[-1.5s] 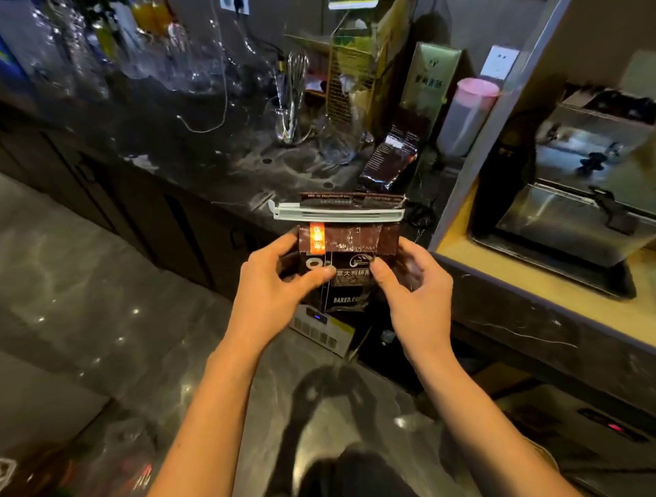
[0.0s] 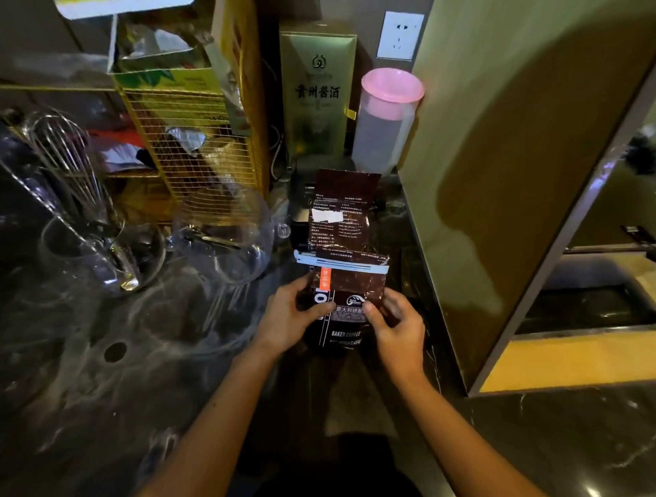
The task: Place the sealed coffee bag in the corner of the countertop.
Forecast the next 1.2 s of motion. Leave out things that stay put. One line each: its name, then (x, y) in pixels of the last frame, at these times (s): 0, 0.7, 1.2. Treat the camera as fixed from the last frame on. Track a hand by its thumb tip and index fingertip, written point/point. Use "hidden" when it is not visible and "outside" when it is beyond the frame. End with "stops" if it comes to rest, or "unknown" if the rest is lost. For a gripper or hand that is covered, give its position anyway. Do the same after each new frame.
dark coffee bag with white sealing clip: (344, 300) (349, 284) (333, 272)
brown coffee bag with white label: (340, 218) (340, 218) (321, 214)
left hand: (337, 307)/(328, 278) (340, 282)/(328, 255) (326, 272)/(307, 241)
right hand: (366, 305)/(375, 287) (359, 290)/(366, 264) (345, 278)/(354, 249)

